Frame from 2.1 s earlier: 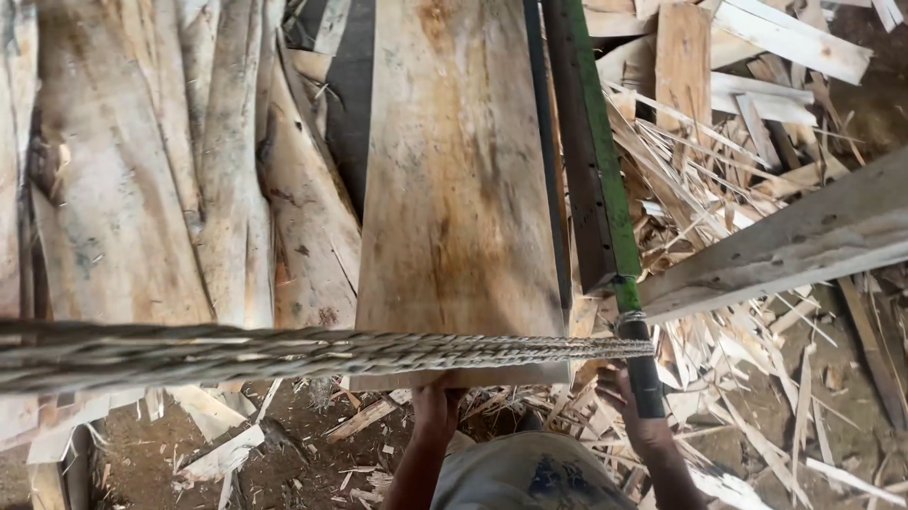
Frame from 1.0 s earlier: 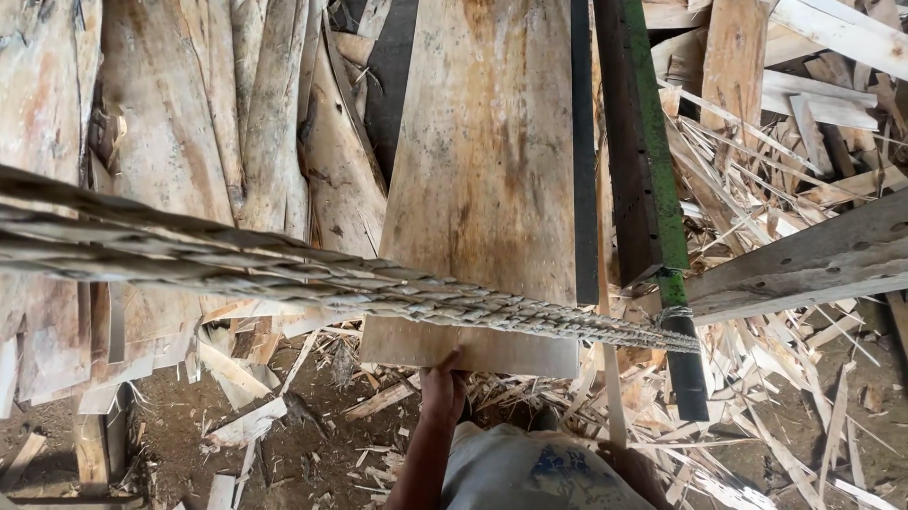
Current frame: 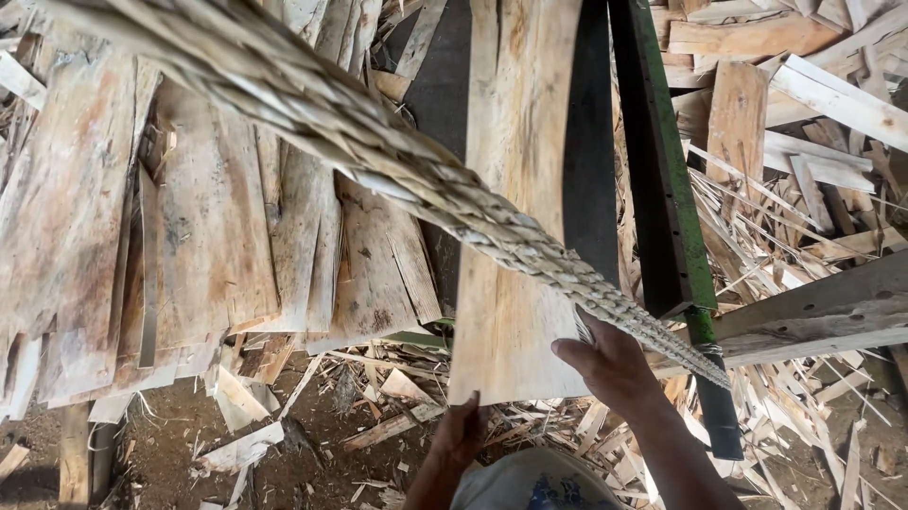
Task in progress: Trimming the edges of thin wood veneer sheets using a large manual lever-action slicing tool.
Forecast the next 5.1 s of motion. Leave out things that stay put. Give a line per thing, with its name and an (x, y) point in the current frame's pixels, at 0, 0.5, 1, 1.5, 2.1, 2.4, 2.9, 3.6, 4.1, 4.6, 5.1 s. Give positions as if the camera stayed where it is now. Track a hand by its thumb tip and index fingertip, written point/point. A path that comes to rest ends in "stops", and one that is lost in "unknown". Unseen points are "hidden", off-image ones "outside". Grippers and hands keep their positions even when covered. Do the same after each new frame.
wide wood veneer sheets: (516, 191) (470, 204) (486, 211) (496, 229) (539, 205) (535, 206) (532, 211) (522, 186) (514, 175) (520, 200) (520, 174)
green cutter lever with black handle: (677, 198) (677, 198) (677, 198) (677, 198) (677, 198) (677, 198) (677, 198) (665, 199) (672, 179) (659, 203) (657, 205)
left hand: (473, 391)/(478, 391) (441, 363)/(472, 362) (420, 356)/(441, 355) (439, 345)/(433, 320) (436, 361)/(444, 350) (449, 386)/(465, 376) (493, 386)/(485, 376) (492, 357)/(493, 352) (485, 402)/(495, 395) (496, 378)/(499, 376) (487, 322)/(489, 318)
right hand: (559, 345)/(570, 306) (427, 374)/(433, 326) (581, 381)/(611, 360) (604, 394)/(606, 379) (613, 392)/(605, 373) (616, 383)/(604, 362) (614, 387)/(607, 379) (696, 394)/(695, 362) (719, 392)/(720, 349) (677, 392)/(685, 353) (669, 399)/(677, 354)

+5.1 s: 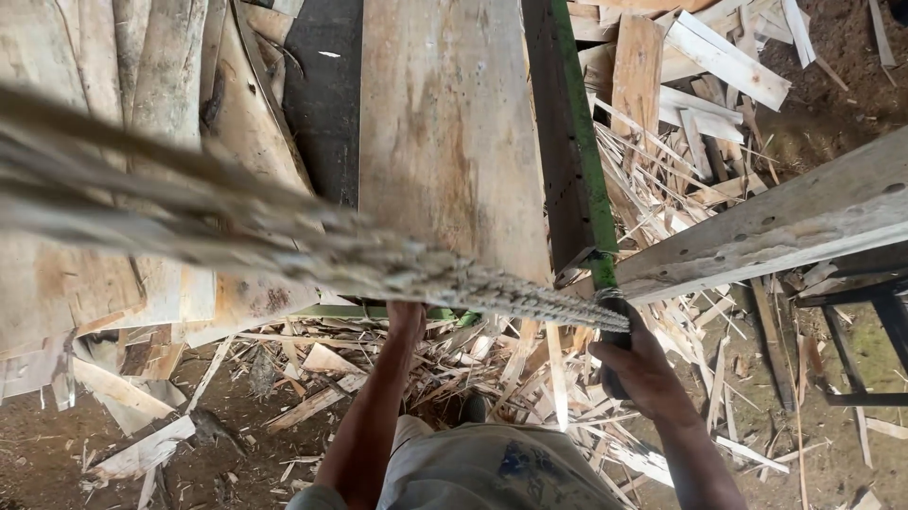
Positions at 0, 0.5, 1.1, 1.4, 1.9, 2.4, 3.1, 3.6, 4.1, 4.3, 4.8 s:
wide wood veneer sheets: (447, 127) (450, 128) (453, 130) (467, 115) (485, 115) (485, 115) (485, 133) (514, 133) (442, 220) (405, 208) (406, 188)
green cutter lever with black handle: (579, 156) (591, 162) (584, 177) (586, 168) (584, 161) (580, 175) (614, 171) (635, 173) (610, 167) stops
long thin veneer strip: hidden hidden hidden hidden hidden hidden (567, 193) (567, 193) (567, 193) (567, 193) (507, 229)
left hand: (421, 285)/(423, 281) (427, 272)/(421, 265) (431, 269)/(420, 260) (438, 262)/(428, 252) (614, 330)/(639, 318) (617, 330)/(610, 327) (438, 281)/(450, 291) (457, 285)/(454, 305) (350, 432)/(348, 435) (297, 455)/(300, 448) (314, 398)/(326, 395)
right hand: (591, 347)/(598, 304) (606, 347)/(610, 312) (594, 354)/(598, 330) (587, 351)/(595, 332) (579, 347)/(593, 333) (581, 349)/(598, 339) (623, 363)/(622, 363) (684, 378)/(641, 364) (599, 357)/(591, 359) (549, 346)/(541, 337) (467, 350)/(467, 332)

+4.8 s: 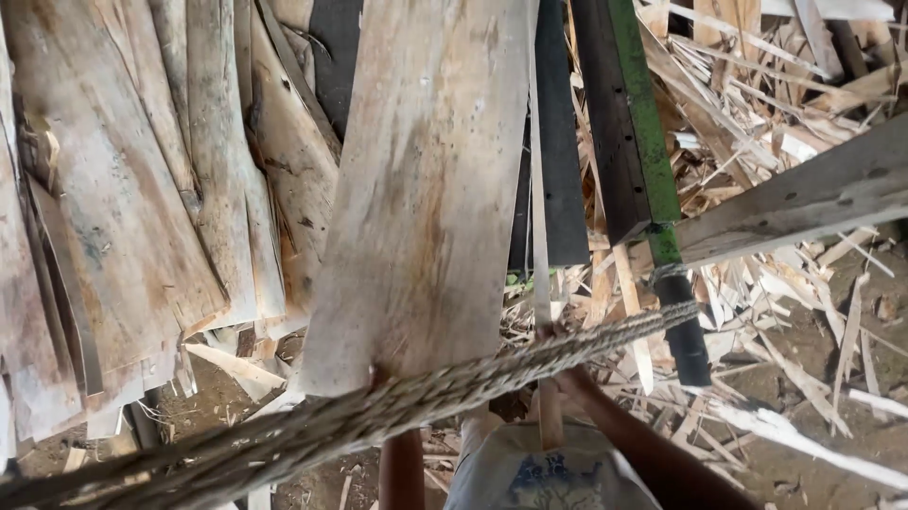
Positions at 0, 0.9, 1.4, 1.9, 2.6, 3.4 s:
wide wood veneer sheets: (428, 170) (419, 138) (422, 178) (467, 199) (330, 158) outside
long thin veneer strip: (538, 198) (517, 241) (581, 422) hidden hidden hidden
left hand: (370, 379)/(381, 376) (371, 306)/(376, 297) (378, 379)/(379, 375) (371, 369)/(370, 361) (362, 331)/(352, 320) outside
right hand: (509, 325)/(509, 307) (571, 397)/(569, 393) (587, 410)/(582, 392) (564, 355)/(557, 342) (506, 316)/(504, 290) (39, 373)/(23, 333)

